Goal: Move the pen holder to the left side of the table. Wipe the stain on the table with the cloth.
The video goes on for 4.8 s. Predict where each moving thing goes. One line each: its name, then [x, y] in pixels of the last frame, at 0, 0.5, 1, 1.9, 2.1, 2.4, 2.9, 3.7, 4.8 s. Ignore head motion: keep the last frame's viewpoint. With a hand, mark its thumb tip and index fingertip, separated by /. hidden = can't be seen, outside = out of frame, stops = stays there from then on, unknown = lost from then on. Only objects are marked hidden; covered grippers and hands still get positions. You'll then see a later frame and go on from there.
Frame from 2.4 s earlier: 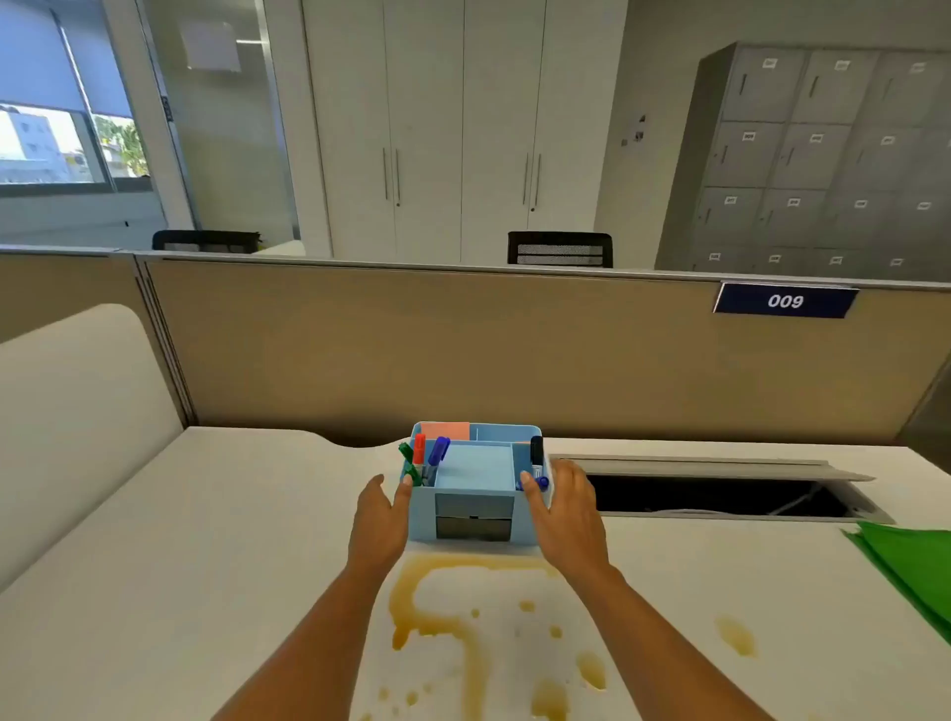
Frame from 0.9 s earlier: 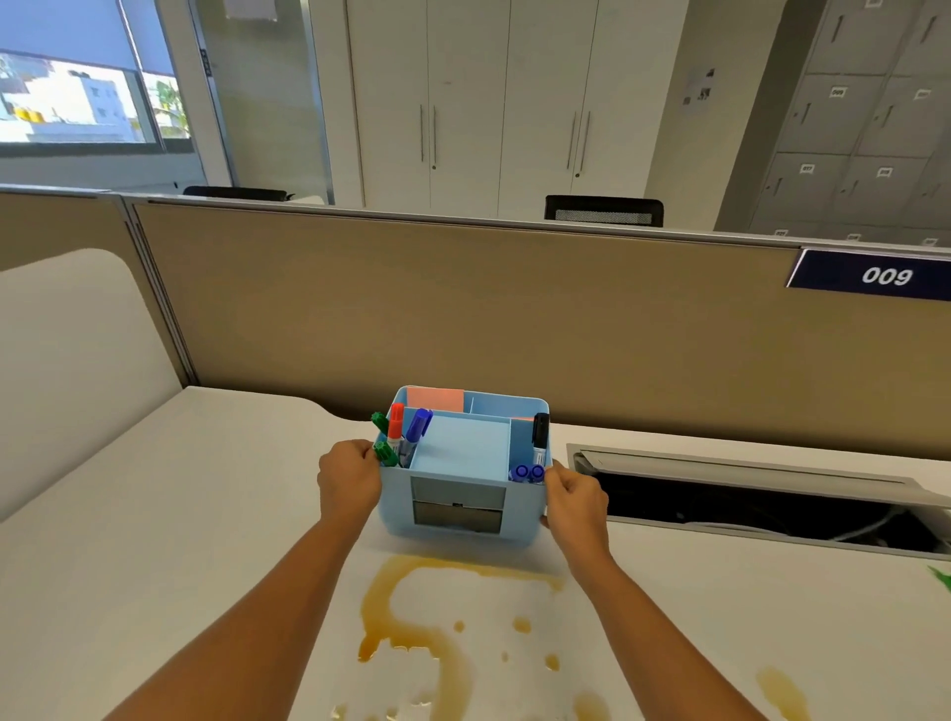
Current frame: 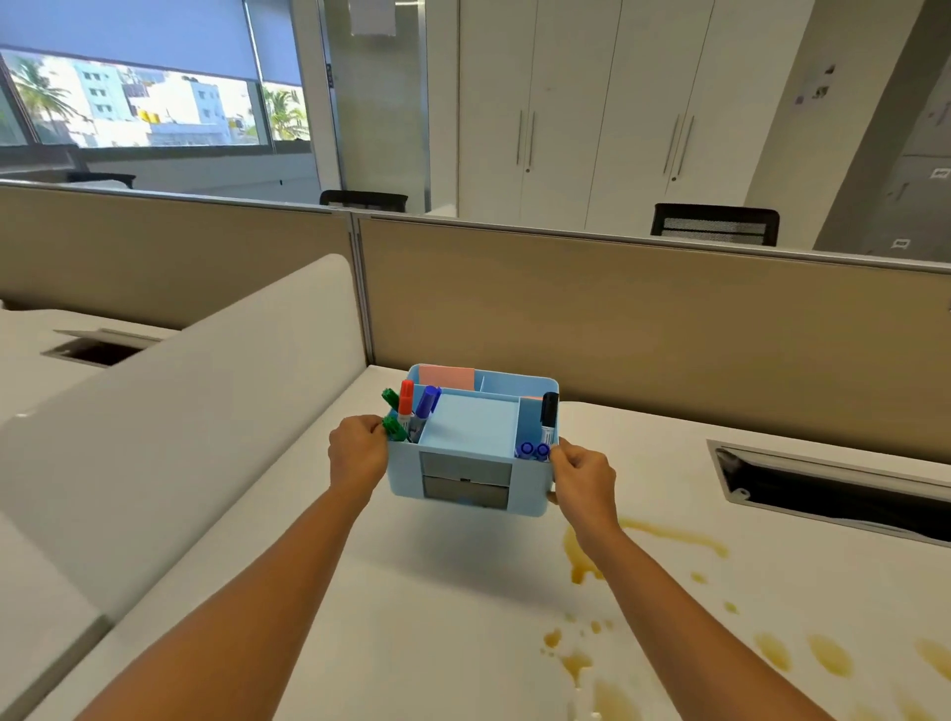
light blue pen holder: [473, 442] [345, 488] [330, 495] [330, 494] [330, 493] [304, 489] [268, 486] [236, 487] hidden
left hand: [379, 420]/[389, 426] [233, 470]/[253, 468] [222, 475]/[238, 472] [329, 498]/[331, 457] [327, 500]/[331, 460] [259, 502]/[312, 455] [214, 498]/[274, 453] [246, 489]/[286, 441] [912, 674]/[869, 635]
right hand: [553, 444]/[539, 450] [400, 499]/[393, 500] [372, 509]/[374, 503] [389, 480]/[388, 483] [386, 475]/[381, 482] [366, 470]/[358, 478] [323, 465]/[327, 473] [329, 495]/[342, 488] [918, 656]/[906, 625]

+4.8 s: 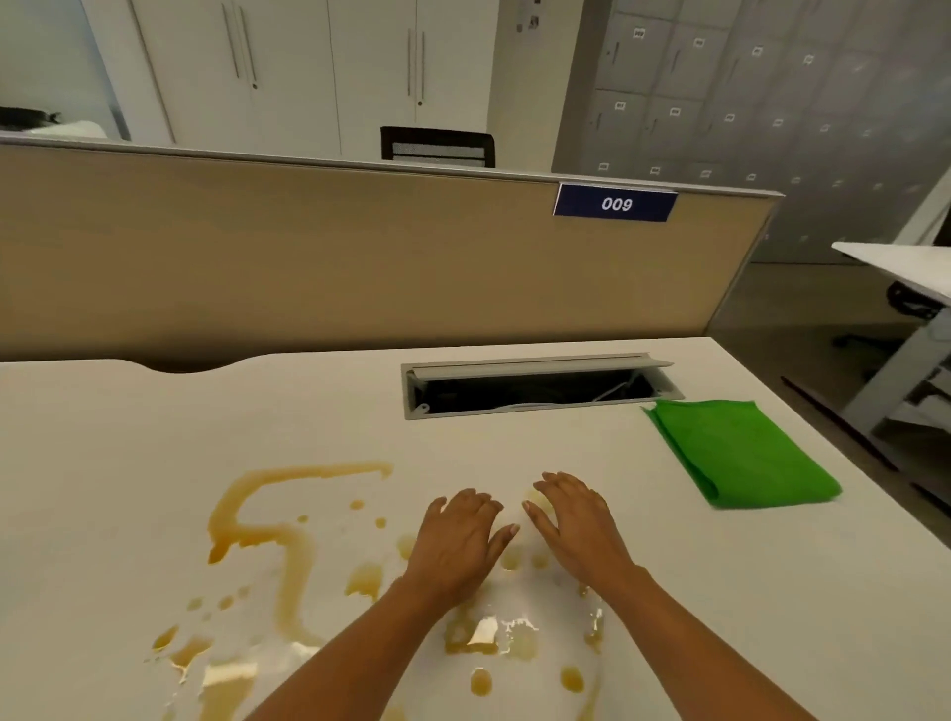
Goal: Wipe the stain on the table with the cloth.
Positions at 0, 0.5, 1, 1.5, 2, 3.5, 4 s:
folded green cloth: [741, 452] [741, 452] [752, 461] [615, 478] [582, 498] [372, 485] [349, 490]
left hand: [513, 520]/[501, 497] [671, 531]/[648, 503] [671, 530]/[650, 499] [494, 466]/[487, 449] [481, 470]/[472, 454] [144, 520]/[137, 494] [146, 529]/[133, 496]
right hand: [528, 501]/[532, 478] [690, 484]/[707, 455] [716, 482]/[716, 487] [570, 484]/[582, 489] [561, 472]/[564, 454] [301, 479]/[351, 443] [298, 500]/[292, 459]

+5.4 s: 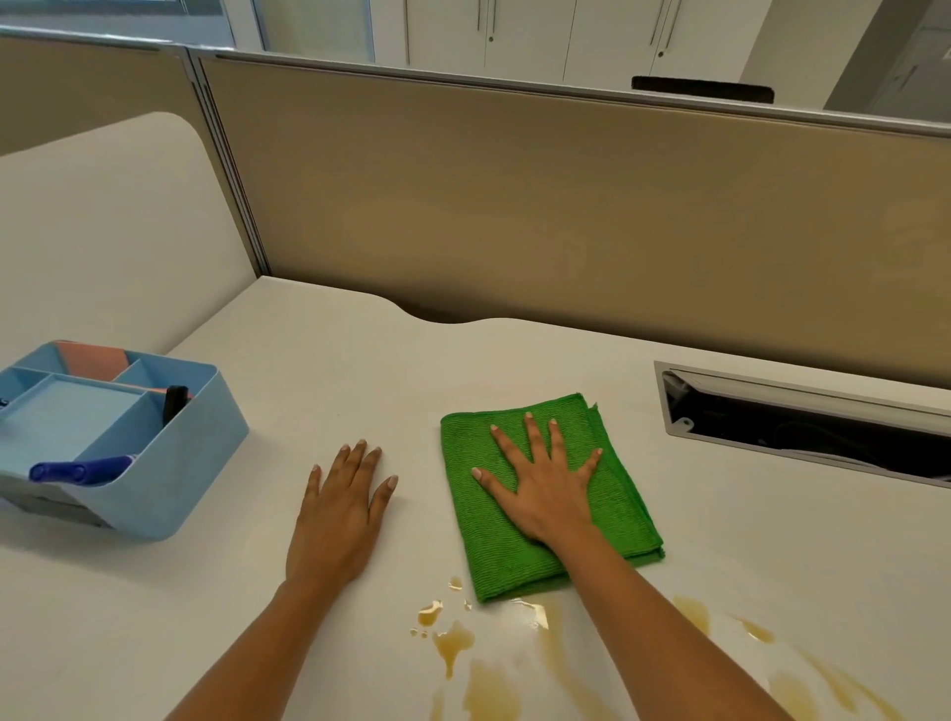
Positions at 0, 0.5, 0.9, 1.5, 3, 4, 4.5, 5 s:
folded green cloth: [545, 495] [494, 517] [536, 532] [501, 612] [538, 683] outside outside outside
left hand: [386, 477]/[376, 441] [383, 473]/[371, 437] [371, 487]/[362, 452] [360, 534]/[356, 488] [338, 567]/[336, 515] [328, 648]/[336, 585] [359, 679]/[357, 605] [367, 675]/[359, 603]
right hand: [478, 467]/[496, 420] [408, 495]/[436, 438] [463, 502]/[467, 460] [430, 549]/[447, 505] [459, 621]/[467, 564] outside outside outside/[509, 646]

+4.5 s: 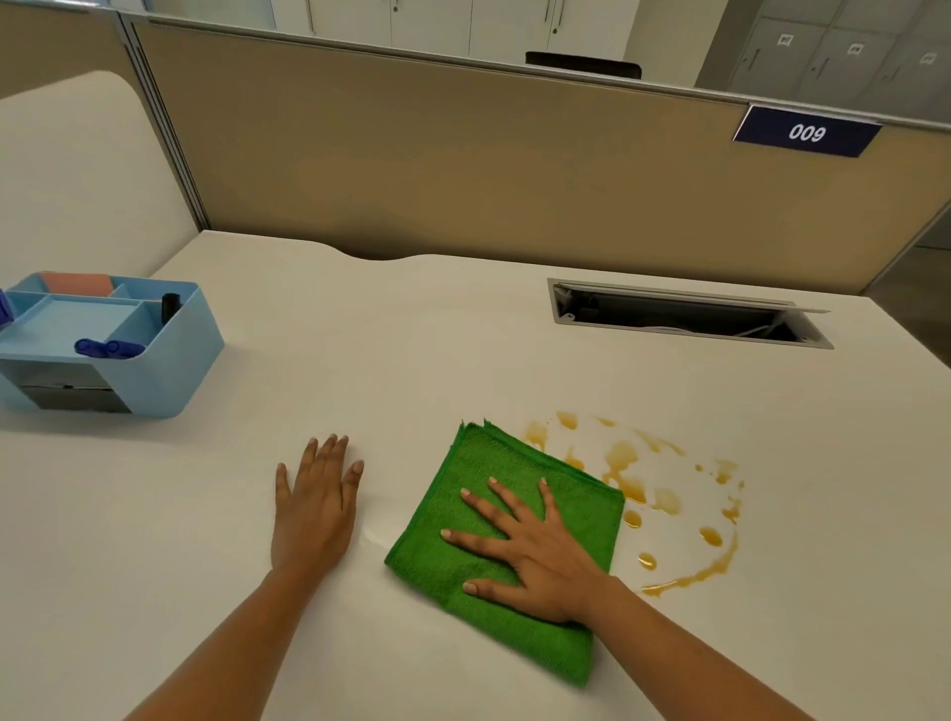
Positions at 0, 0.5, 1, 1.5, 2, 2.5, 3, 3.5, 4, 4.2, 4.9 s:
folded green cloth: [510, 544] [511, 478] [574, 439] [579, 467] [563, 537] [616, 582] [670, 551] [656, 482] [710, 478] [730, 493] [697, 578]
left hand: [350, 465]/[341, 433] [355, 463]/[342, 432] [350, 464]/[336, 432] [356, 464]/[339, 433] [350, 473]/[328, 445] [459, 534]/[409, 481] [468, 550]/[415, 487] [468, 548]/[412, 486] [453, 528]/[412, 484] stops
right hand: [464, 582]/[440, 527] [454, 484]/[449, 442] [516, 428]/[524, 396] [512, 459]/[522, 419] [487, 563]/[489, 492] [545, 615]/[527, 541] [603, 573]/[585, 505] [587, 489]/[582, 434] [627, 452]/[650, 422] [648, 457]/[675, 432] [601, 531]/[638, 491]

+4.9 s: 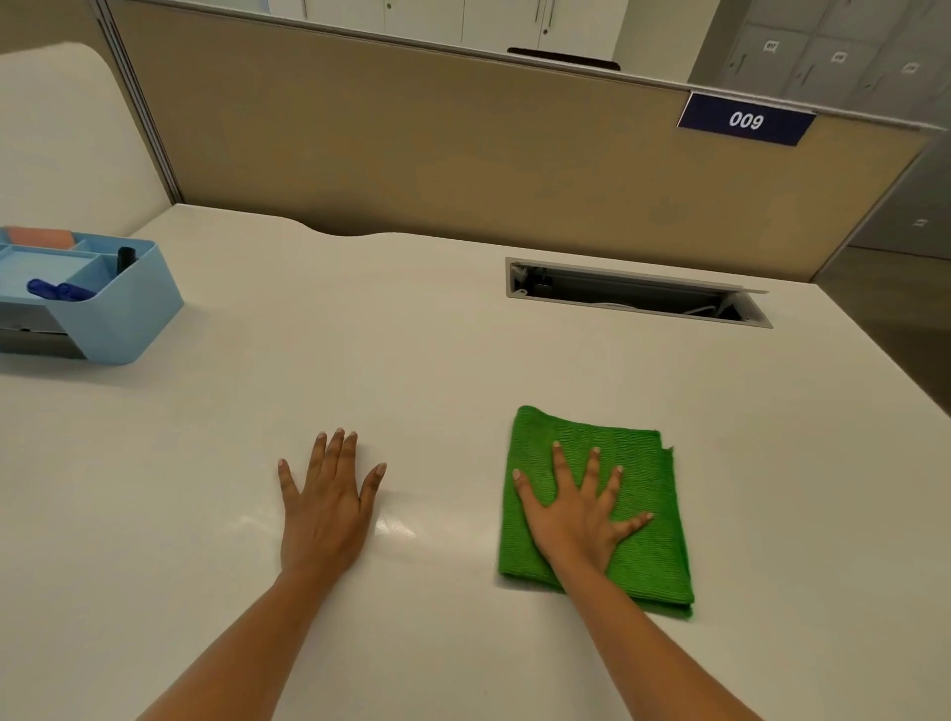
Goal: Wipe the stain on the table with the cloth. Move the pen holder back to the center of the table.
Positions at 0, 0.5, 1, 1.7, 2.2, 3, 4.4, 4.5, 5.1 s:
light blue pen holder: [62, 294] [62, 294] [62, 294] [62, 294] [62, 294] [62, 294] [54, 296] [70, 298] [135, 317]
folded green cloth: [594, 508] [493, 487] [457, 436] [435, 416] [432, 418] [442, 403] stops
left hand: [373, 465]/[346, 428] [383, 462]/[352, 425] [371, 460]/[349, 423] [385, 429]/[369, 395] [408, 444]/[392, 403] [168, 341]/[155, 333] outside outside [4, 296]/[40, 314]
right hand: [518, 472]/[560, 440] [410, 465]/[452, 424] [379, 407]/[423, 378] [409, 400]/[424, 374] [406, 412]/[428, 376] [247, 352]/[282, 347] [128, 290]/[155, 296] [142, 292]/[167, 298] [212, 307]/[228, 308]

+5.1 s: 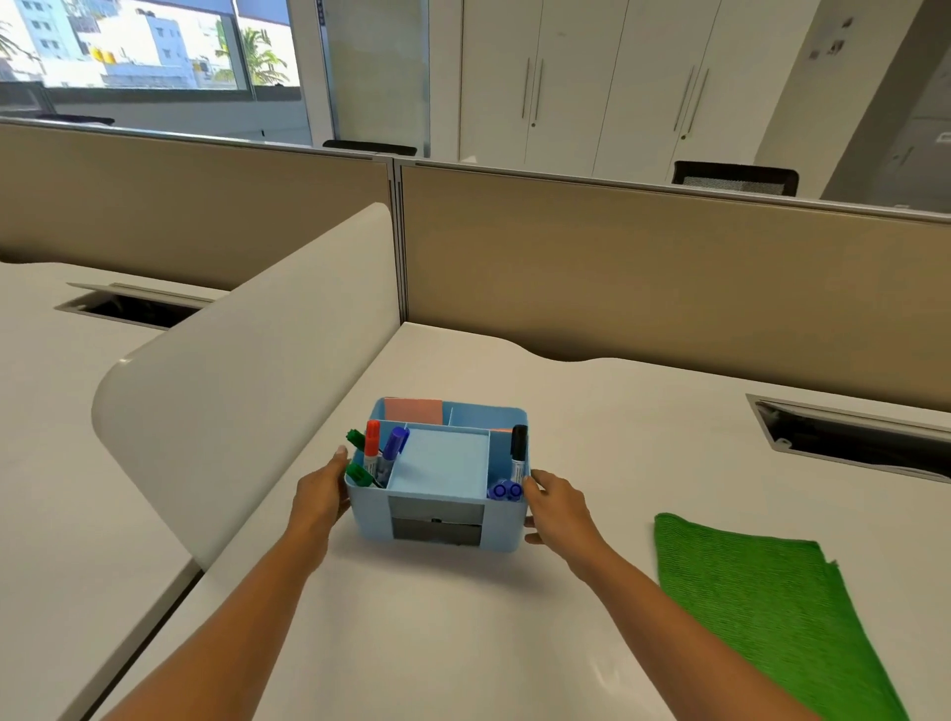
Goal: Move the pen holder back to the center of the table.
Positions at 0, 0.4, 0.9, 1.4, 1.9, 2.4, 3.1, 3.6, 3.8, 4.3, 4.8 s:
light blue pen holder: [440, 474] [445, 476] [436, 475] [469, 443] [614, 405] [700, 404] [713, 412] [718, 411] [714, 412] [714, 401] [715, 399]
left hand: [340, 450]/[350, 460] [364, 460]/[367, 462] [348, 458]/[355, 459] [379, 424]/[388, 431] [530, 386]/[529, 393] [621, 382]/[616, 393] [636, 385]/[623, 395] [667, 441]/[631, 401] [659, 439]/[629, 405] [659, 427]/[629, 397] [683, 474]/[655, 430]
right hand: [527, 477]/[524, 469] [529, 481]/[530, 476] [526, 484]/[525, 499] [557, 444]/[550, 458] [696, 408]/[681, 418] [776, 410]/[759, 417] [786, 420]/[770, 420] [752, 464]/[772, 428] [748, 461]/[773, 428] [748, 445]/[773, 418] [747, 488]/[768, 458]

